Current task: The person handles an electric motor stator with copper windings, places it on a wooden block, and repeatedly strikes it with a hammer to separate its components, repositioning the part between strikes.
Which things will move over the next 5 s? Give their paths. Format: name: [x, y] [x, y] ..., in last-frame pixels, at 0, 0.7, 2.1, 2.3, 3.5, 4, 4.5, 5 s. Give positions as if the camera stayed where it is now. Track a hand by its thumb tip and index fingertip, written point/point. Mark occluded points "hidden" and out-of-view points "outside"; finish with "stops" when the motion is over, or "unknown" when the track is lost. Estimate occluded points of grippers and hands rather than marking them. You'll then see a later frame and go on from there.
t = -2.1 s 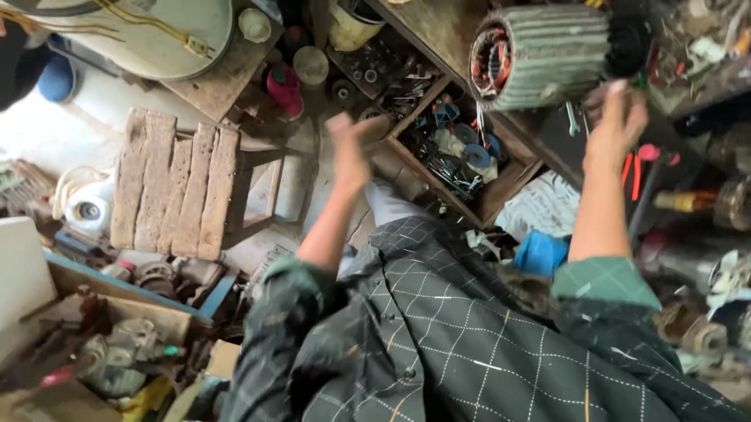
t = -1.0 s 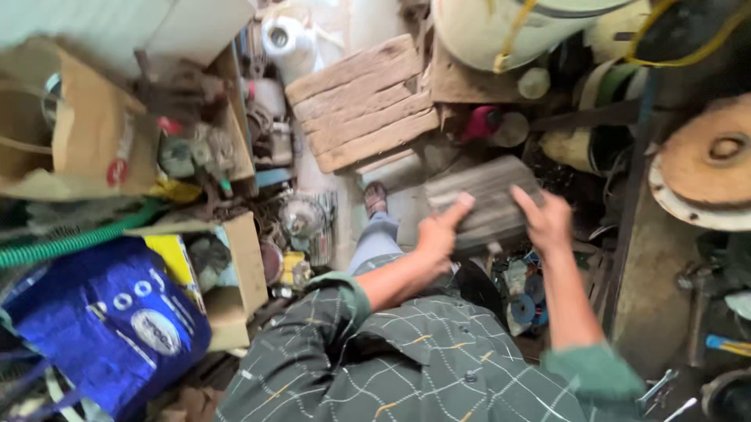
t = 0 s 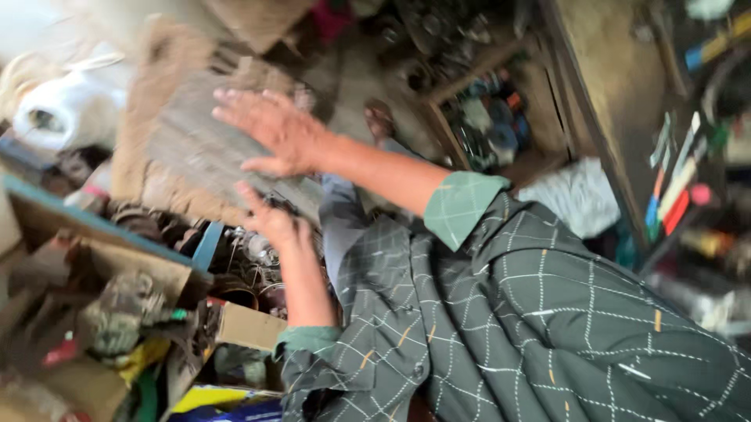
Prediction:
ribbed grey motor stator with copper windings: [221, 141] [206, 120] [206, 120] [206, 120] hidden hidden hidden hidden
red-handled screwdriver: hidden [487, 98] [385, 214] [371, 207] [345, 248] [409, 241] [413, 209] [377, 203]
metal hammer with wooden handle: [664, 49] hidden [659, 19] [670, 24] hidden hidden hidden hidden
left hand: [243, 190]/[247, 184] [296, 250]/[302, 249] [391, 228]/[381, 217] [386, 218]/[381, 210] [356, 268]/[358, 261] [411, 251]/[417, 252] [421, 224]/[423, 226] [388, 222]/[386, 209]
right hand: [246, 169]/[219, 110] [478, 90]/[483, 93] [635, 26]/[664, 16] [648, 23]/[677, 15] [617, 120]/[649, 111] [477, 168]/[479, 171] [504, 231]/[505, 228] [641, 241]/[643, 244]

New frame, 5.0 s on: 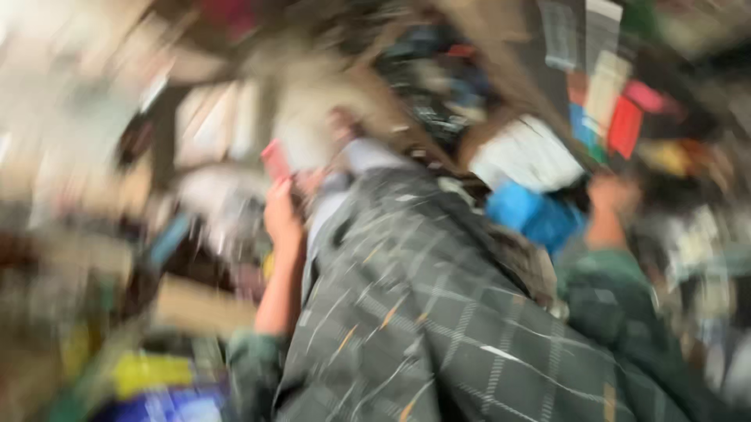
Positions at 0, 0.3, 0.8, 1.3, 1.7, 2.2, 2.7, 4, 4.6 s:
red-handled screwdriver: [277, 166] [273, 159] [226, 137] [193, 120] [164, 105] [144, 89] hidden [157, 74] [158, 77]
mallet with red faces: hidden [680, 110] [380, 19] [248, 18] [158, 19] outside [149, 51] [137, 15] [207, 40]
left hand: [293, 185]/[291, 172] [281, 178]/[287, 166] [254, 154]/[246, 154] [194, 121]/[188, 119] [179, 107]/[170, 114] [178, 102]/[171, 107] [175, 96]/[170, 96] [176, 80]/[168, 81] [178, 84]/[172, 86]
right hand: [615, 169]/[619, 172] [661, 126]/[664, 133] [389, 109]/[385, 96] [290, 87]/[289, 70] [226, 57]/[230, 41] [236, 37]/[245, 26] [211, 94]/[228, 75] [209, 65]/[234, 52] [221, 68]/[223, 51]

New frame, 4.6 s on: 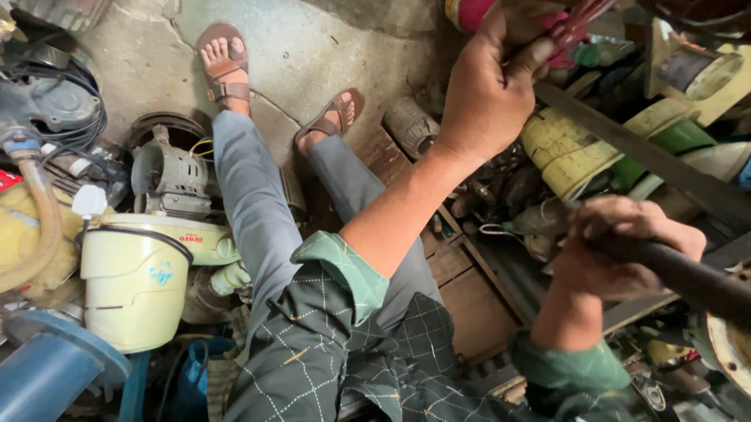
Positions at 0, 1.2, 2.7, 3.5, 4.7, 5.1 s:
red-handled screwdriver: [577, 23] [632, 14] hidden hidden hidden [424, 51]
mallet with red faces: [692, 279] [630, 155] outside [499, 20] [576, 187] [503, 194]
left hand: [548, 49]/[547, 32] [564, 66]/[561, 64] outside unknown
right hand: [614, 228]/[601, 201] [558, 194]/[555, 181] outside/[457, 11] [401, 7]/outside [493, 213]/[483, 198] [451, 241]/[435, 205]

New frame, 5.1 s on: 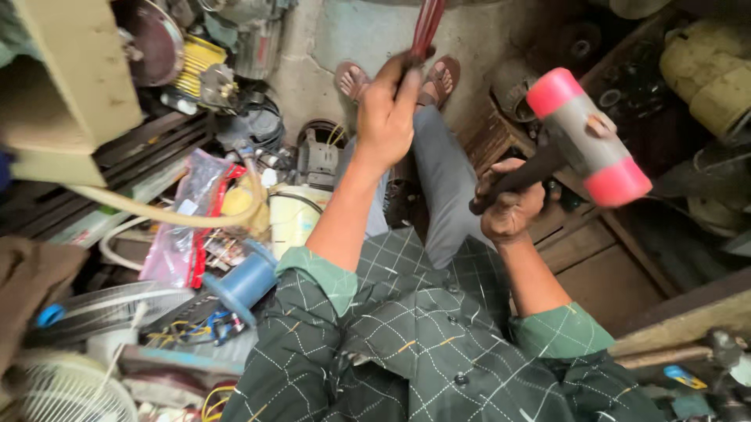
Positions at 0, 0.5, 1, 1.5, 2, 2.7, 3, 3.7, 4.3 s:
red-handled screwdriver: [427, 26] hidden hidden hidden hidden outside outside outside hidden
mallet with red faces: [573, 145] [576, 115] [541, 25] [698, 110] outside [711, 208] [576, 45] [584, 25] outside
left hand: [410, 73]/[422, 55] [424, 21]/[438, 26] [420, 15]/[432, 27] [455, 5]/[484, 9] outside/[514, 9] outside/[552, 19] outside outside outside/[568, 12]
right hand: [501, 199]/[498, 166] [489, 142]/[497, 107] [498, 115]/[506, 93] [614, 161]/[634, 113] [607, 84]/[635, 76] [624, 128]/[649, 123] [568, 134]/[593, 122] [589, 114]/[615, 115] [592, 108]/[614, 98]

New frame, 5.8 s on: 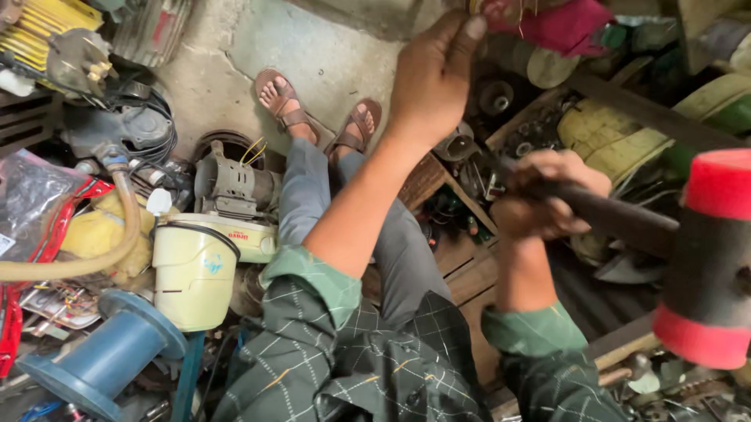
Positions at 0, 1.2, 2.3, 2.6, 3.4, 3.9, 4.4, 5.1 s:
red-handled screwdriver: [495, 12] [433, 11] [462, 20] [464, 21] [467, 22] hidden hidden hidden
mallet with red faces: [692, 246] [594, 227] [566, 136] [586, 151] [538, 177] [531, 203] [550, 94] hidden
left hand: [479, 22]/[481, 24] [423, 18]/[422, 47] [453, 30]/[450, 72] [447, 24]/[451, 68] [454, 28]/[459, 55] [477, 31]/[486, 42] [528, 61]/[545, 56] [547, 48]/[553, 44]
right hand: [535, 178]/[538, 154] [476, 160]/[454, 133] [487, 179]/[461, 158] [512, 188]/[482, 159] [484, 182]/[482, 160] [508, 138]/[519, 123] [581, 166]/[601, 160] [592, 173]/[617, 165]

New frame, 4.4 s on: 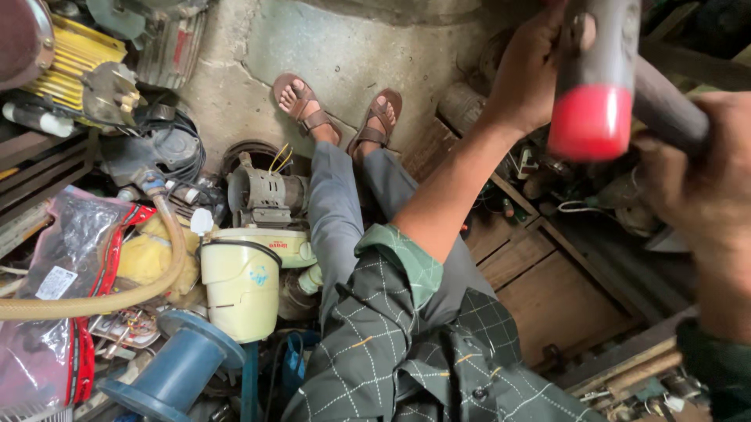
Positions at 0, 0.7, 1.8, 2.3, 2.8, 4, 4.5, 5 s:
red-handled screwdriver: hidden hidden hidden [524, 69] [303, 195] hidden hidden hidden
mallet with red faces: [610, 64] hidden [745, 74] outside hidden [671, 301] hidden hidden
left hand: [586, 32]/[602, 24] [601, 13]/[604, 8] [604, 3]/[609, 8] [485, 129]/[489, 135] [295, 233]/[310, 247] unknown
right hand: [653, 140]/[674, 130] [668, 147]/[697, 134] [685, 121]/[712, 106] [657, 261]/[633, 237] unknown

